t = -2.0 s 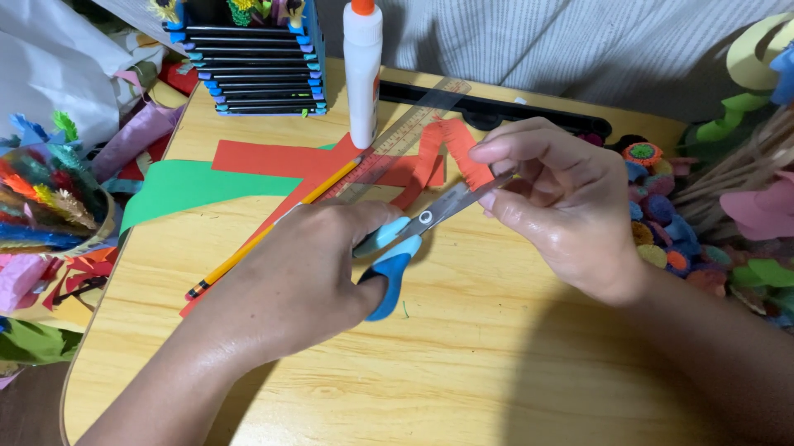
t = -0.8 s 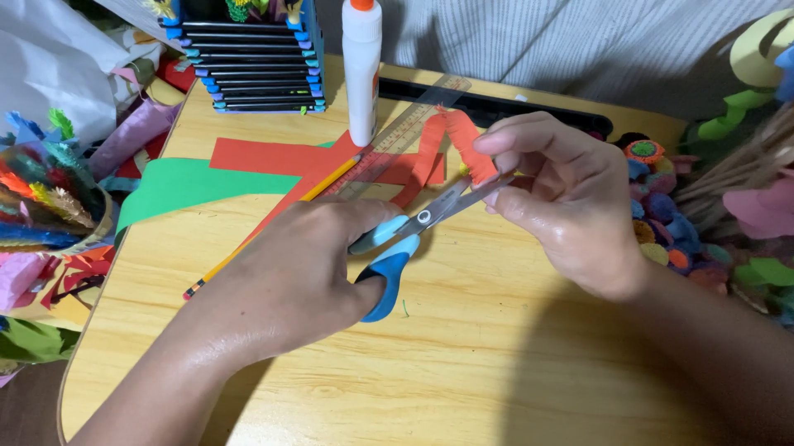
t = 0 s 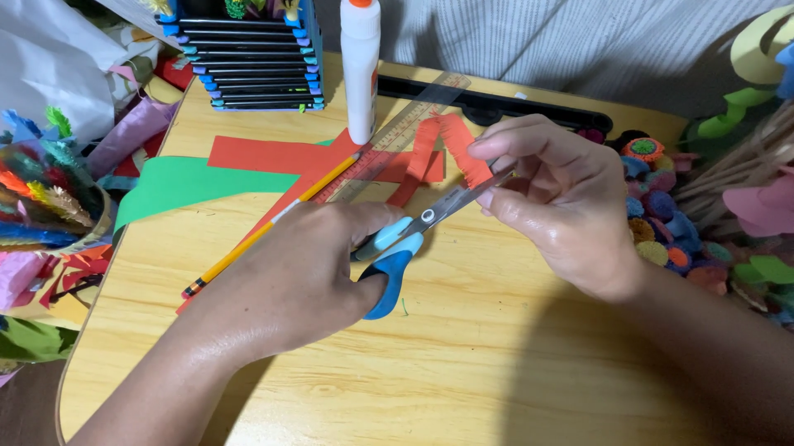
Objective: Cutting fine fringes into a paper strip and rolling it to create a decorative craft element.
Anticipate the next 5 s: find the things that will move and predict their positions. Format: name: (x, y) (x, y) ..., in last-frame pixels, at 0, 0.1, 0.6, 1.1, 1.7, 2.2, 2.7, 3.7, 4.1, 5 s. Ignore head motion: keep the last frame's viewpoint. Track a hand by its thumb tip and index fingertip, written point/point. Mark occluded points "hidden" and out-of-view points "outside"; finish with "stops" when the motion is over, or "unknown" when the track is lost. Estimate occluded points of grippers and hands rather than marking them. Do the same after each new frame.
blue-handled scissors: (422, 222) (422, 222) (422, 221) (421, 221) (372, 219) (430, 282) stops
narrow fringed orange paper strip: (445, 124) (446, 124) (448, 125) (447, 125) (451, 111) (441, 121) (432, 149) (446, 153) stops
left hand: (372, 276)/(393, 273) (373, 273)/(399, 268) (372, 273)/(405, 264) (368, 270)/(401, 264) (326, 274)/(381, 150) (405, 302)/(402, 249) (428, 224)/(428, 214) (427, 211)/(430, 211) (430, 211)/(433, 211) (424, 218)/(428, 219)
right hand: (477, 197)/(478, 154) (477, 195)/(478, 156) (478, 194)/(479, 153) (477, 196)/(478, 151) (487, 179)/(489, 138) (476, 172)/(480, 152) (448, 206)/(455, 164) (431, 213)/(431, 217) (434, 213)/(430, 218) (435, 218)/(431, 220)

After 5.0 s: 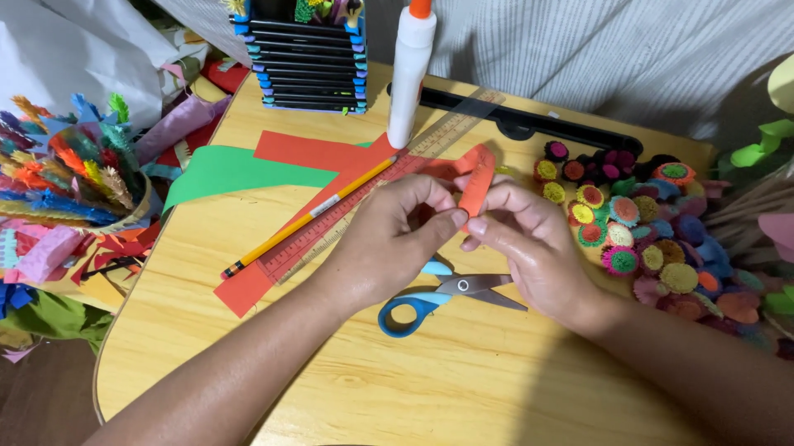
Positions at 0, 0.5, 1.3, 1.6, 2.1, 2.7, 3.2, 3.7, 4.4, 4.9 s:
narrow fringed orange paper strip: (480, 162) (478, 162) (475, 166) (473, 167) (474, 168) (474, 172) stops
left hand: (455, 220)/(458, 222) (463, 210)/(460, 216) (464, 212)/(461, 216) (464, 208)/(465, 215) (466, 209)/(468, 213) (466, 214)/(463, 220) (463, 213)/(466, 220) (470, 210)/(466, 220) (464, 214)/(455, 207) (480, 214)/(477, 221)
right hand: (466, 220)/(462, 222) (471, 216)/(465, 219) (478, 216)/(472, 217) (478, 218)/(473, 220) (473, 215)/(467, 217) (474, 215)/(465, 218) (474, 218)/(467, 220) (474, 215)/(467, 216) (473, 214)/(464, 216) (484, 212)/(476, 213)

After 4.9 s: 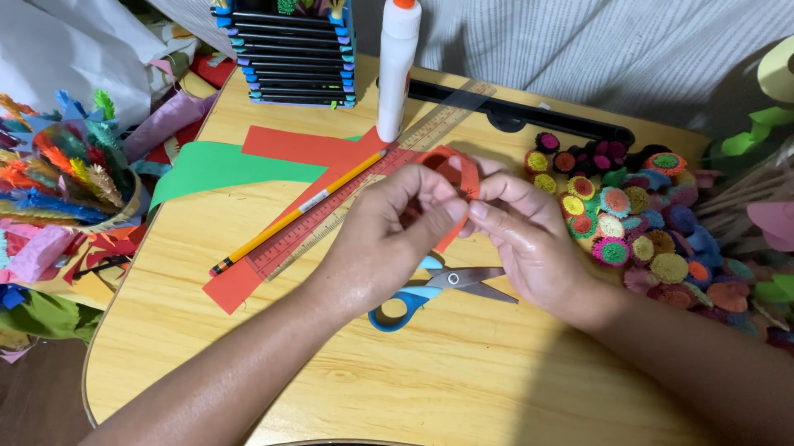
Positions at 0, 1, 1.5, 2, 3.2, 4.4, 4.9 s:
narrow fringed orange paper strip: (466, 168) (466, 168) (466, 167) (462, 166) (460, 174) (466, 183) (467, 189)
left hand: (467, 206)/(465, 213) (457, 208)/(460, 216) (462, 215)/(460, 214) (461, 213)/(459, 219) (466, 211)/(460, 216) (462, 201)/(461, 210) (452, 191)/(464, 207)

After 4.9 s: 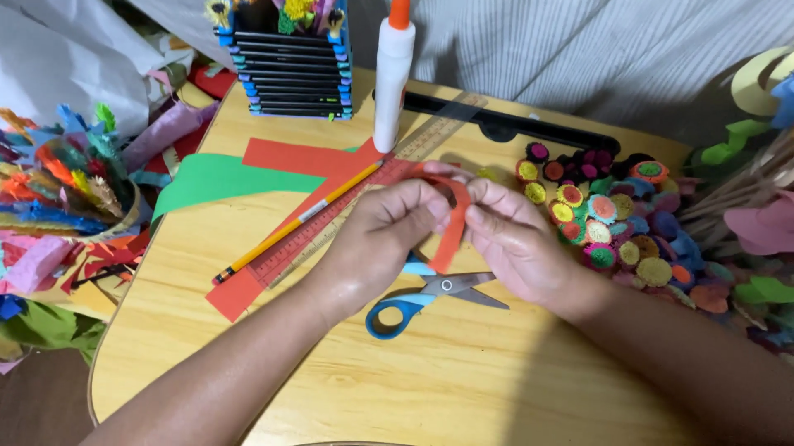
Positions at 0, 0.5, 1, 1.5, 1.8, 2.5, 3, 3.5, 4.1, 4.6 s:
narrow fringed orange paper strip: (460, 202) (453, 196) (456, 198) (455, 201) (460, 211) (448, 245) (454, 234) (456, 240) (458, 251) (451, 251)
left hand: (446, 203)/(457, 219) (454, 215)/(448, 219) (468, 225)/(459, 223) (459, 222)/(450, 218) (453, 215)/(456, 227) (457, 211)/(452, 220) (440, 208)/(453, 227) (453, 214)/(454, 223) (462, 220)/(457, 223) (449, 211)/(448, 220)
right hand: (467, 203)/(460, 209) (465, 216)/(461, 217) (467, 213)/(461, 221) (464, 213)/(458, 222) (472, 210)/(466, 219) (460, 220)/(454, 222) (458, 210)/(448, 209) (469, 214)/(464, 222) (459, 216)/(452, 217) (454, 227)/(452, 230)

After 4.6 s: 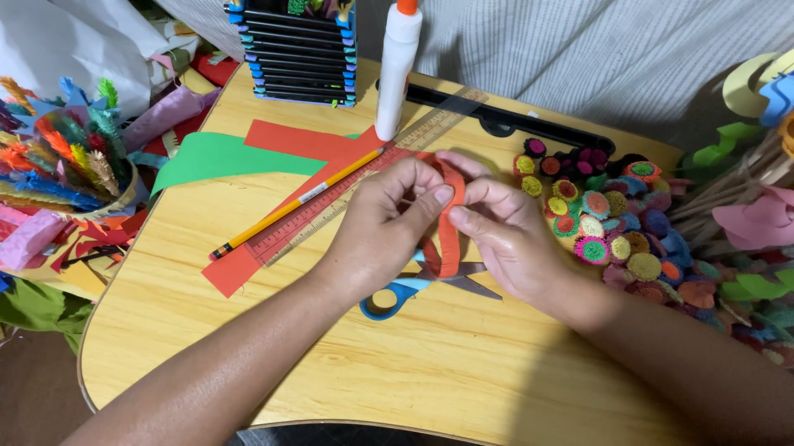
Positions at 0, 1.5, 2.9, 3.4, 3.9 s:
narrow fringed orange paper strip: (448, 232) (439, 232) (443, 245) (444, 253) (434, 256)
left hand: (448, 192)/(446, 201) (441, 185)/(450, 197) (444, 187)/(451, 201) (431, 177)/(447, 192) (444, 185)/(445, 189)
right hand: (452, 208)/(449, 212) (458, 201)/(457, 204) (451, 198)/(454, 202) (452, 197)/(451, 195) (461, 201)/(457, 204)

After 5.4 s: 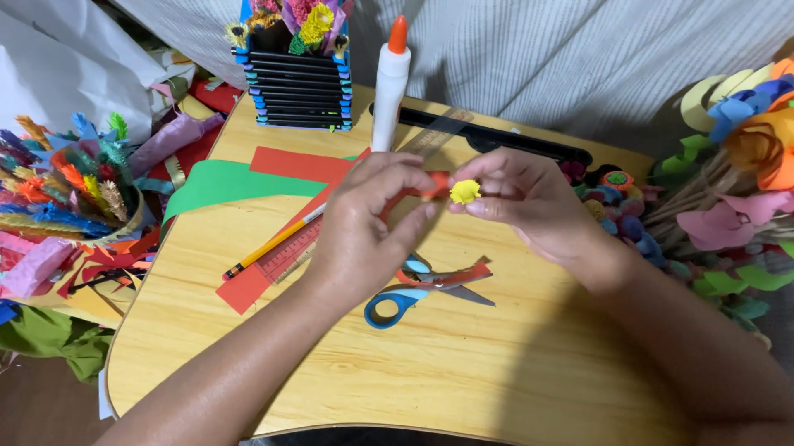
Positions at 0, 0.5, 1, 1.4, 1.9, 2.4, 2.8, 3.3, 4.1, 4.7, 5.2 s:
small yellow rolled paper flower: (465, 191) (455, 200) (457, 196) (458, 194) (458, 199) (456, 201) (478, 184) (498, 174) (504, 168) (512, 161) (509, 166)
white glue bottle with orange cap: (388, 94) (388, 94) (388, 94) (388, 94) (388, 94) (388, 94) (388, 94) (388, 94) outside outside outside
left hand: (432, 205)/(436, 187) (438, 202)/(445, 193) (439, 195)/(445, 192) (441, 196)/(451, 192) (443, 203)/(446, 192) (424, 212)/(445, 193) (431, 207)/(447, 180) (390, 160)/(444, 126) (515, 19)/outside (490, 10)/outside (506, 40)/(490, 16)
right hand: (463, 209)/(456, 178) (462, 222)/(452, 187) (466, 215)/(466, 182) (473, 213)/(467, 189) (478, 204)/(464, 186) (463, 221)/(456, 186) (490, 188)/(471, 171) (508, 182)/(494, 158) (512, 177)/(510, 161) (521, 171)/(526, 151) (517, 178)/(518, 155)

